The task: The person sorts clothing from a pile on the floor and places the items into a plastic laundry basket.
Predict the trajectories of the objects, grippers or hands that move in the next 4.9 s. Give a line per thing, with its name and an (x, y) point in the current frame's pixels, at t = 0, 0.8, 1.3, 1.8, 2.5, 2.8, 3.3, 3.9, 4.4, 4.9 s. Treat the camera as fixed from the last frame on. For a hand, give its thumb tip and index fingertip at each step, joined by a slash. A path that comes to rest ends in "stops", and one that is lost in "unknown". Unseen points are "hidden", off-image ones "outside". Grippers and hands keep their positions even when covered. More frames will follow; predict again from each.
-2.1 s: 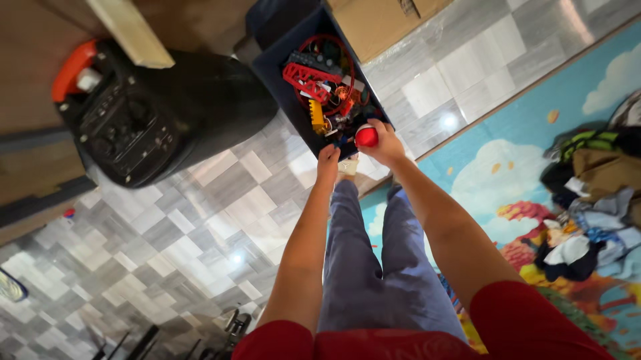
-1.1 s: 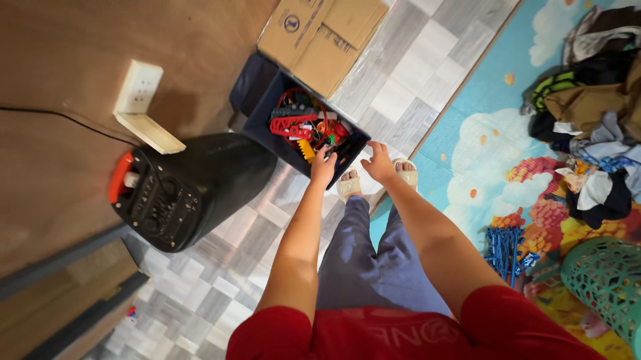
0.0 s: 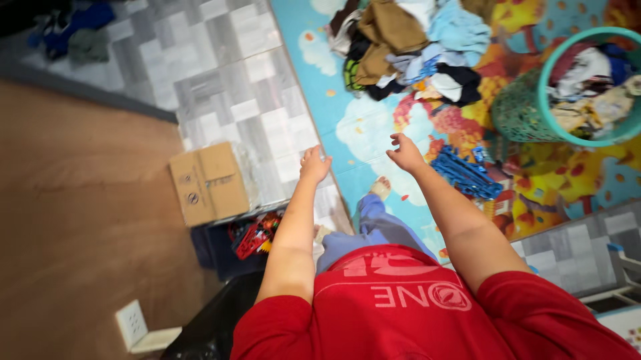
light blue fleece hooded towel: (460, 30) (460, 30) (460, 30) (460, 30) (460, 30) (460, 30) (460, 20) (497, 5) (535, 1) (582, 92)
left hand: (331, 159)/(317, 145) (409, 78)/(399, 60) (435, 20)/(429, 0) (443, 14)/outside (454, 26)/outside (441, 26)/(458, 4) (454, 11)/outside (478, 1)/outside (509, 44)/(519, 31) (540, 83)/(560, 64)
right hand: (387, 152)/(392, 136) (460, 89)/(472, 74) (474, 40)/(490, 26) (479, 32)/(493, 24) (480, 36)/(492, 29) (467, 44)/(479, 37) (461, 46)/(479, 32) (501, 22)/(498, 15) (516, 36)/(549, 24) (604, 106)/(624, 106)

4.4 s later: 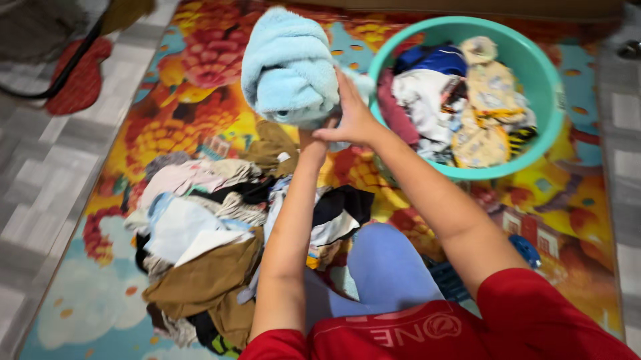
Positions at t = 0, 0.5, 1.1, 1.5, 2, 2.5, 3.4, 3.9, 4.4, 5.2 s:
light blue fleece hooded towel: (290, 72) (484, 46) (491, 67) (485, 71) (514, 64) stops
brown trousers with white pockets: (208, 287) (208, 287) (208, 287) (208, 287) (208, 287) (208, 287) (188, 253) (265, 153) (292, 153) (412, 68)
white and pale blue shirt: (185, 228) (185, 228) (185, 228) (185, 228) (185, 228) (185, 228) (185, 228) (185, 228) (185, 193) (301, 107)
left hand: (338, 117)/(327, 100) (428, 102)/(414, 66) (429, 130)/(425, 95) (427, 147)/(428, 110) (420, 126)/(422, 90) (333, 148)/(319, 117) (230, 198)/(228, 189) (247, 173)/(232, 155) (228, 185)/(223, 176) (255, 79)/(257, 70)
right hand: (327, 117)/(337, 65) (531, 25)/outside (442, 103)/(463, 82) (445, 100)/(461, 99) (424, 107)/(445, 79) (343, 132)/(345, 103) (284, 194)/(274, 164) (300, 122)/(301, 104) (324, 115)/(331, 99) (478, 20)/(494, 9)

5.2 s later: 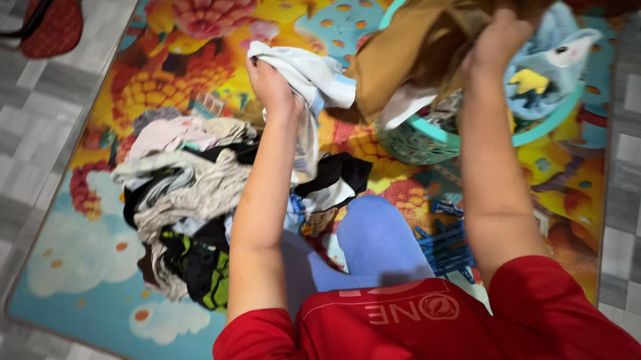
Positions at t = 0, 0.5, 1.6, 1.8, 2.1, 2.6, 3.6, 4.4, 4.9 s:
brown trousers with white pockets: (426, 52) (482, 61) (464, 101) stops
white and pale blue shirt: (306, 85) (386, 40) outside (417, 11) (412, 25) (418, 44) stops
left hand: (261, 52)/(263, 43) (336, 1)/outside (389, 27)/(393, 16) (408, 70)/(401, 14) (398, 115)/(400, 41) (394, 102)/(388, 69) (390, 90)/(387, 91) (287, 115)/(264, 78) (229, 186)/(207, 162)
right hand: (503, 7)/outside (433, 92)/(448, 59) outside (434, 21)/outside (394, 94)/(398, 56) (391, 106)/(390, 67) (440, 98)/(468, 53) (313, 96)/(303, 67) (287, 143)/(273, 116)

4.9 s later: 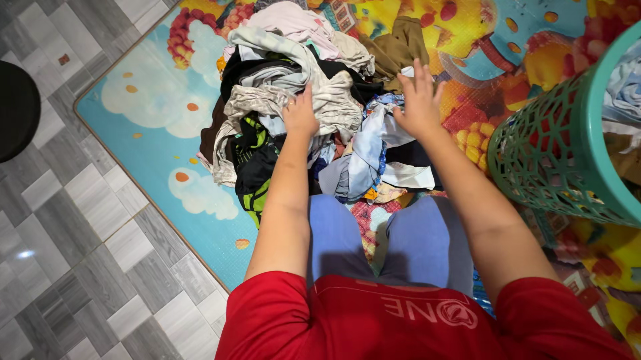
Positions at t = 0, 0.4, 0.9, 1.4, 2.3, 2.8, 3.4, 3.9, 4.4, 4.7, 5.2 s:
beige patterned garment: (295, 105) (311, 95) (376, 64) (409, 64) outside (594, 82) outside stops
pale blue garment with blue patterned trim: (369, 150) (369, 150) (369, 150) (369, 150) (369, 150) (369, 150) (369, 150) (388, 147) (480, 102) (498, 104) (507, 100)
grey shorts: (334, 178) (334, 178) (334, 178) hidden hidden hidden hidden hidden hidden (360, 171) (436, 97)
left hand: (314, 119)/(308, 85) (355, 89)/(354, 72) (392, 108)/(353, 42) (354, 47)/(352, 36) (561, 78)/(569, 19) (516, 128)/(540, 71) (423, 131)/(427, 102) (371, 138)/(374, 132) (442, 110)/(437, 85) (360, 168)/(356, 149) (409, 81)/(414, 74)
right hand: (397, 109)/(401, 75) (369, 124)/(381, 80) (390, 69)/(392, 51) (456, 81)/(465, 63) outside (556, 138)/(565, 103) (501, 120)/(509, 97) (444, 154)/(453, 131) (459, 116)/(455, 110) (491, 107)/(496, 99) (478, 106)/(475, 102)

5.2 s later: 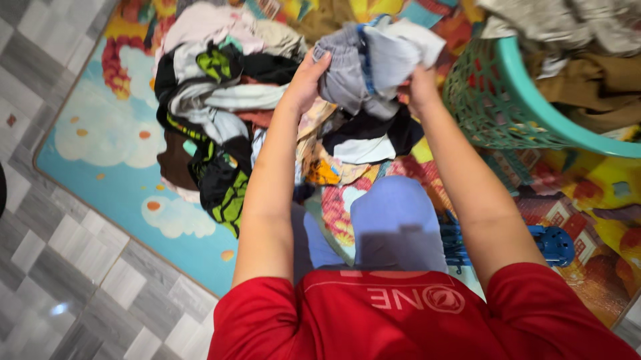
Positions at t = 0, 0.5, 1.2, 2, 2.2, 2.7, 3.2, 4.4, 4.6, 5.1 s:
pale blue garment with blue patterned trim: (399, 55) outside outside outside stops
grey shorts: (343, 70) outside (598, 35) (582, 41) (597, 33) (612, 63) stops
shiny dark blue garment: hidden (401, 44) (476, 50) (525, 40) (547, 39) stops
peach and orange patterned garment: (322, 150) (322, 150) (322, 150) (322, 150) (322, 150) (322, 150) (331, 147) (395, 73) (380, 96) (487, 7)
navy and white garment: (373, 137) (373, 137) (373, 137) (373, 137) (373, 137) (373, 137) (373, 137) (374, 140) (376, 136) (405, 48)
left hand: (328, 56)/(333, 47) (482, 52)/outside (490, 64)/(503, 29) (493, 82)/(479, 63) (498, 76)/(506, 54) (390, 84)/(397, 57) (326, 142)/(326, 134) (352, 152)/(350, 140) (349, 124)/(351, 118) (410, 42)/outside
right hand: (404, 58)/(402, 54) (524, 5)/outside (530, 73)/(595, 16) (507, 91)/(558, 47) (521, 81)/(572, 39) (422, 56)/(428, 30) (388, 101)/(389, 80) (409, 92)/(412, 75) (398, 108)/(396, 96) (415, 41)/(434, 9)

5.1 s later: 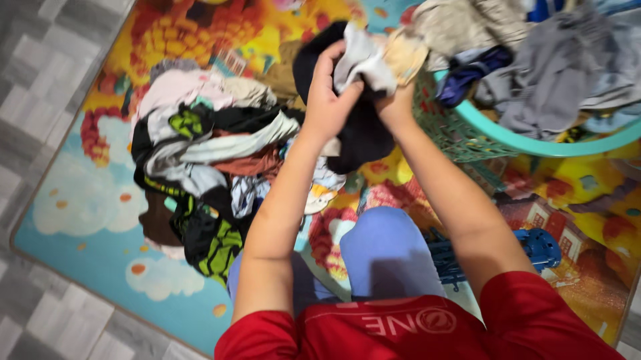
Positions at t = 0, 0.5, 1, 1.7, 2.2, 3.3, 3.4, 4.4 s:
peach and orange patterned garment: (404, 55) (489, 20) outside outside hidden hidden hidden hidden
navy and white garment: (351, 90) outside (476, 5) outside (534, 0) hidden hidden hidden
small light grey cloth: hidden (321, 139) (321, 139) (321, 139) (321, 139) (325, 127) (329, 124) (361, 100)
small bluish white garment: (324, 182) (324, 182) (324, 182) (324, 182) (324, 182) (324, 182) (324, 182) (319, 122)
left hand: (359, 82)/(349, 45) (419, 57)/outside (436, 83)/(453, 39) (425, 73)/(434, 46) (354, 84)/(354, 46) (340, 116)/(331, 115) (351, 109)/(342, 106) (310, 89)/(314, 94)
right hand: (368, 78)/(379, 51) outside (465, 51)/(484, 36) (497, 8)/outside (381, 38)/(381, 4) (344, 142)/(347, 110) (345, 133)/(347, 104) (367, 92)/(378, 59)

